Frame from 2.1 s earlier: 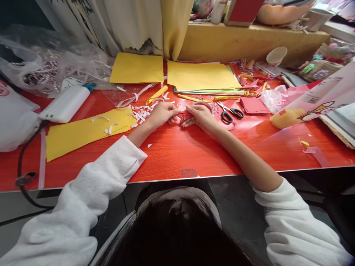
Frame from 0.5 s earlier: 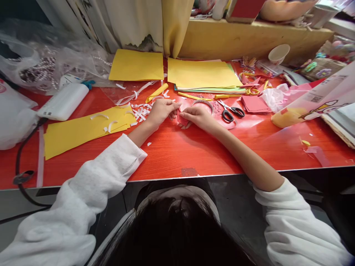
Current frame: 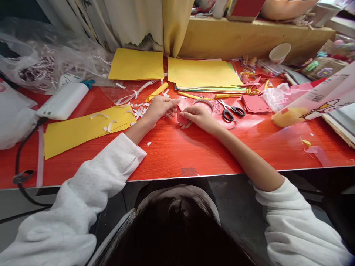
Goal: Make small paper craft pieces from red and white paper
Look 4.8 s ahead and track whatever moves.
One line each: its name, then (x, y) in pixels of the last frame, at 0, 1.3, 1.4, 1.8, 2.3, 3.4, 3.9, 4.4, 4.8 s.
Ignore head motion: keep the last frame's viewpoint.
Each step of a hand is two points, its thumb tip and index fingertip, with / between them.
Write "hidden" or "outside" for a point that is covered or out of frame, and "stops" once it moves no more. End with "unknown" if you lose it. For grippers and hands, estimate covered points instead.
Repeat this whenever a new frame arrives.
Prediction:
small red paper piece: (183, 110) (183, 113) (183, 113) (183, 114) (182, 116) (185, 111) (181, 113) (179, 114) (187, 103)
left hand: (182, 99)/(178, 109) (183, 107)/(179, 111) (183, 106)/(179, 111) (182, 108)/(179, 112) (183, 108)/(180, 113) (183, 99)/(181, 105) (184, 102)/(180, 108) (179, 104)/(177, 110) (184, 107)/(182, 108)
right hand: (177, 113)/(180, 121) (181, 115)/(183, 122) (180, 115)/(184, 123) (180, 115)/(185, 123) (182, 115)/(185, 123) (184, 109)/(186, 117) (180, 111)/(180, 117) (179, 115)/(180, 120) (184, 105)/(187, 109)

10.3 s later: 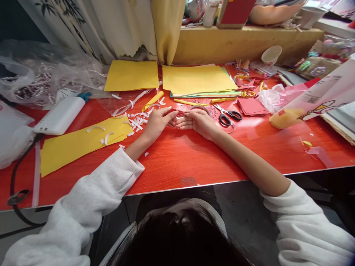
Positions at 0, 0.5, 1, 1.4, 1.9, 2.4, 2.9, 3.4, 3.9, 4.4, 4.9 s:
small red paper piece: (180, 115) (180, 115) (183, 116) (182, 118) (182, 125) (181, 117) (179, 117) stops
left hand: (180, 112)/(178, 117) (178, 114)/(179, 117) (183, 116)/(185, 113) (182, 117)/(184, 113) (182, 111)/(186, 109) (183, 115)/(180, 114) (180, 110)/(177, 120) (179, 111)/(177, 120) (179, 112)/(176, 120) (179, 114)/(176, 122) (178, 116)/(176, 124)
right hand: (184, 115)/(183, 119) (184, 114)/(182, 119) (183, 112)/(182, 120) (182, 113)/(182, 121) (183, 114)/(185, 119) (181, 115)/(180, 120) (182, 115)/(180, 123) (178, 117)/(180, 124) (179, 118)/(179, 123) stops

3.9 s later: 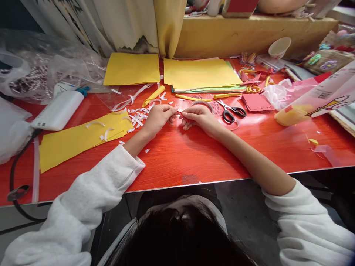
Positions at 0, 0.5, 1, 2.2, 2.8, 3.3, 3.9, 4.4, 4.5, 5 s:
left hand: (181, 107)/(177, 116) (180, 110)/(177, 118) (179, 112)/(178, 120) (186, 118)/(184, 112) (184, 117)/(183, 120) (181, 113)/(181, 115) (181, 113)/(182, 114) (180, 112)/(182, 111) (180, 110)/(181, 111) (178, 111)/(180, 114)

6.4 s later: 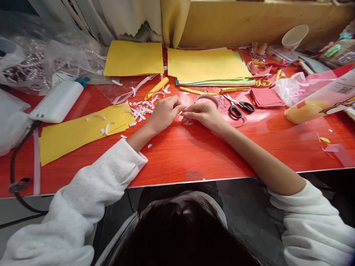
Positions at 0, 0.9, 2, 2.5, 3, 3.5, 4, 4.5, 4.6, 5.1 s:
left hand: (185, 107)/(181, 112) (186, 105)/(184, 105) (184, 104)/(181, 109) (188, 104)/(183, 108) (185, 106)/(182, 109) (185, 104)/(180, 110) (188, 109)/(183, 109) (188, 112)/(183, 110) (188, 113)/(183, 110) (190, 109)/(187, 110)
right hand: (181, 114)/(184, 119) (187, 110)/(182, 114) (181, 112)/(182, 117) (185, 108)/(187, 119) (184, 116)/(182, 120) (184, 112)/(181, 118) (185, 111)/(183, 116) (187, 116)/(181, 116) stops

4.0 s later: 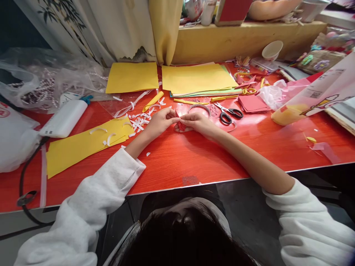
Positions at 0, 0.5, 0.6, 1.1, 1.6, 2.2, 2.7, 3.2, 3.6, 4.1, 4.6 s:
left hand: (182, 119)/(177, 119) (182, 122)/(178, 120) (182, 122)/(177, 120) (183, 119)/(181, 120) (182, 116)/(177, 120) (179, 115)/(174, 119) (180, 112)/(174, 121) (177, 113)/(170, 120) (178, 114)/(170, 121) (179, 110)/(171, 121) (182, 112)/(177, 119)
right hand: (178, 121)/(177, 126) (180, 125)/(176, 125) (181, 125)/(176, 125) (180, 127)/(174, 124) (175, 126)/(174, 127) (175, 124)/(175, 127) (175, 125)/(177, 129) (173, 121)/(177, 129) (172, 127)/(176, 131) (174, 127)/(175, 130) (177, 120)/(177, 125)

